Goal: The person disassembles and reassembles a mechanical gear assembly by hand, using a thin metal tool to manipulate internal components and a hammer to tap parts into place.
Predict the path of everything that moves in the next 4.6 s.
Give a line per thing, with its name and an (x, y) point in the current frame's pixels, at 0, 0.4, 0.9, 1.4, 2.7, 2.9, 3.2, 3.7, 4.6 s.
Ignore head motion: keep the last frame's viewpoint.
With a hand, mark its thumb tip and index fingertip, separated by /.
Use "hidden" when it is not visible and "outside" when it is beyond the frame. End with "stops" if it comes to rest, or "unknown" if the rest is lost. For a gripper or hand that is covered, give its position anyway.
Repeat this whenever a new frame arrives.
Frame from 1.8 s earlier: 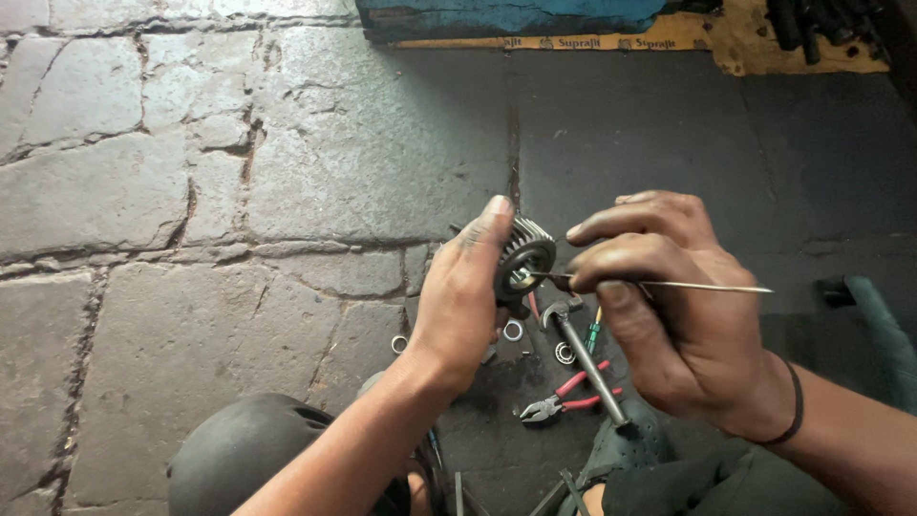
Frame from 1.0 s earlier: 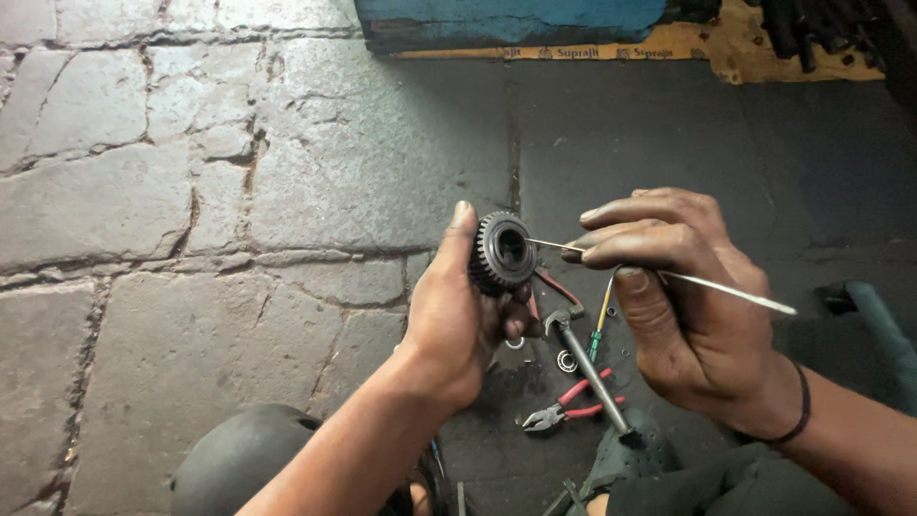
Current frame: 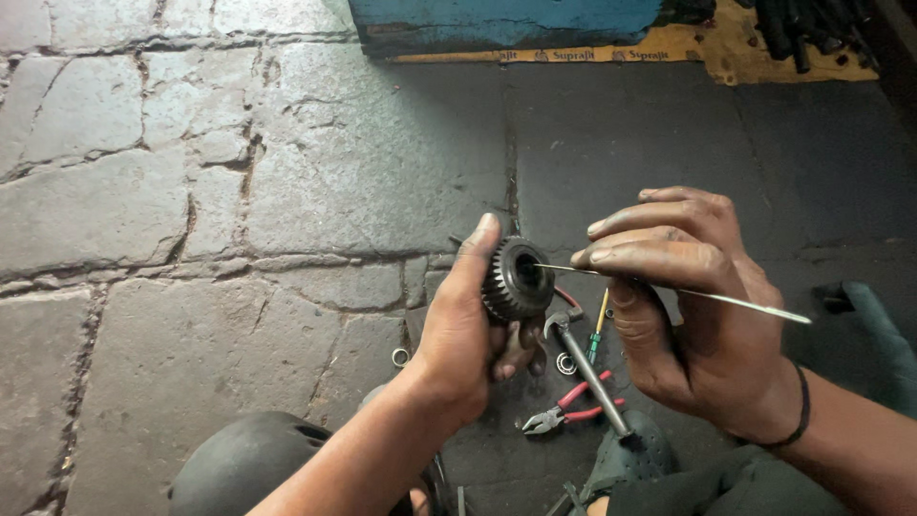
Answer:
dark steel toothed gear: (519, 278) (521, 279) (518, 278) (513, 278) (495, 270) (507, 277) (524, 294) (499, 276) (494, 263)
thin flat metal pick tool: (671, 288) (654, 297) (642, 299) (654, 309) (683, 190) (568, 281) (547, 359) hidden hidden
left hand: (482, 222)/(531, 301) (492, 226)/(533, 296) (485, 218)/(524, 297) (475, 221)/(525, 292) (458, 214)/(526, 280) (471, 219)/(533, 280) (495, 230)/(579, 274) (457, 217)/(558, 255) (450, 204)/(543, 240)
right hand: (598, 280)/(613, 258) (586, 288)/(596, 271) (577, 291)/(584, 273) (583, 296)/(594, 278) (658, 206)/(628, 208) (554, 231)/(530, 260) (511, 284)/(502, 324) (525, 300)/(516, 323) (519, 252)/(521, 267)

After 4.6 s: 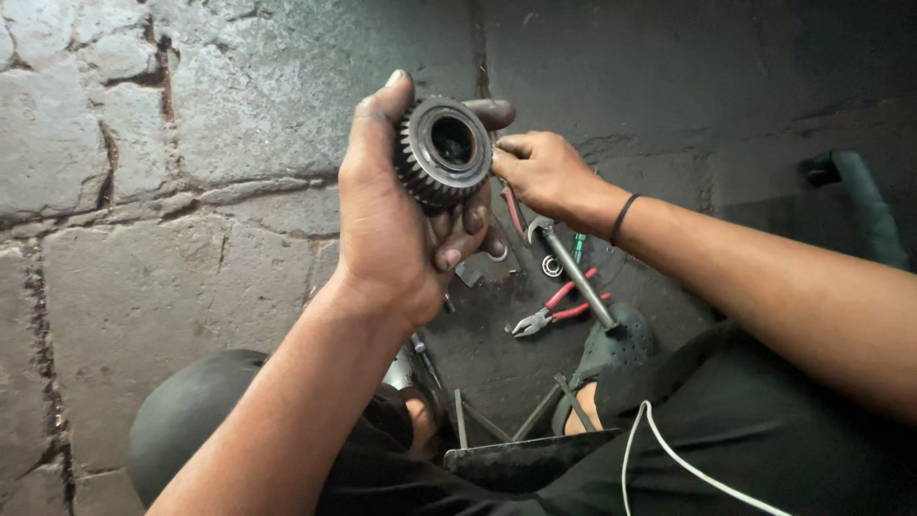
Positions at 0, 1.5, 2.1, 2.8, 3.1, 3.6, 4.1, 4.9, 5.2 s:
dark steel toothed gear: (444, 149) (459, 170) (465, 174) (471, 180) (464, 179) stops
thin flat metal pick tool: hidden (605, 142) (616, 111) (619, 112) (606, 144) (584, 135) (593, 152) (597, 140) (595, 137)
left hand: (382, 80)/(498, 117) (411, 126)/(508, 166) (413, 117)/(498, 170) (433, 113)/(482, 193) (422, 105)/(489, 189) (423, 102)/(482, 189) (417, 94)/(484, 185) (402, 99)/(486, 193) (391, 105)/(495, 192)
right hand: (487, 155)/(492, 174) (557, 145)/(533, 139) (572, 127)/(543, 125) (572, 125)/(546, 136) (549, 150)/(540, 141) (530, 139)/(523, 147) (535, 150)/(529, 153) (543, 145)/(529, 154) (543, 147)/(524, 154)

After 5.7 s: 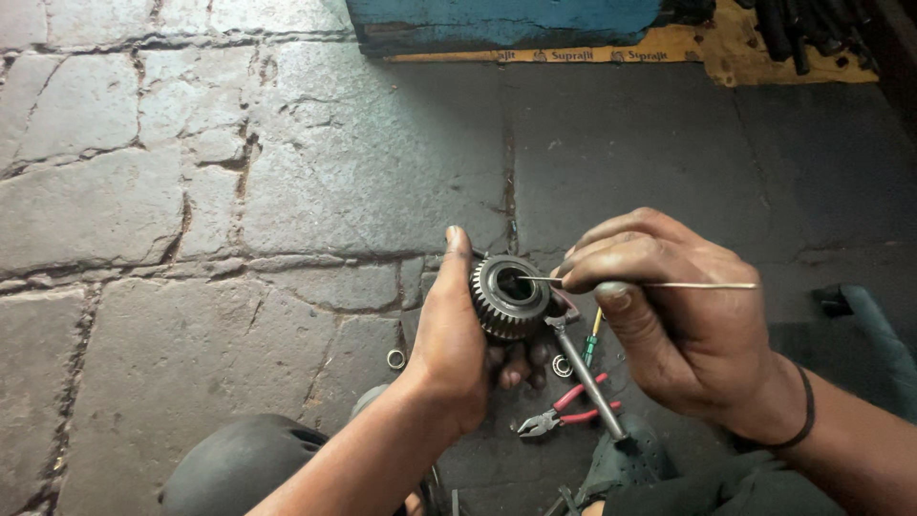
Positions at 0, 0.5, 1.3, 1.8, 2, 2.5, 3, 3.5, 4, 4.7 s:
dark steel toothed gear: (509, 295) (508, 282) (472, 268) (447, 267) (434, 269) (451, 256) (471, 277) (474, 276) (505, 305) (530, 361)
thin flat metal pick tool: (635, 284) (621, 273) (592, 270) (550, 268) (540, 264) (588, 246) (601, 244) (574, 251) (580, 252) (584, 322)
left hand: (451, 233)/(550, 303) (472, 226)/(521, 282) (426, 227)/(488, 244) (416, 219)/(454, 257) (391, 226)/(454, 260) (412, 221)/(469, 244) (448, 214)/(480, 274) (440, 232)/(494, 267) (471, 257)/(531, 299) (507, 322)/(538, 361)
right hand: (591, 289)/(573, 279) (577, 278)/(567, 272) (551, 281)/(549, 266) (525, 283)/(521, 264) (523, 277)/(513, 260) (553, 254)/(544, 229) (559, 255)/(575, 187) (539, 270)/(544, 208) (554, 281)/(552, 217) (575, 350)/(572, 325)

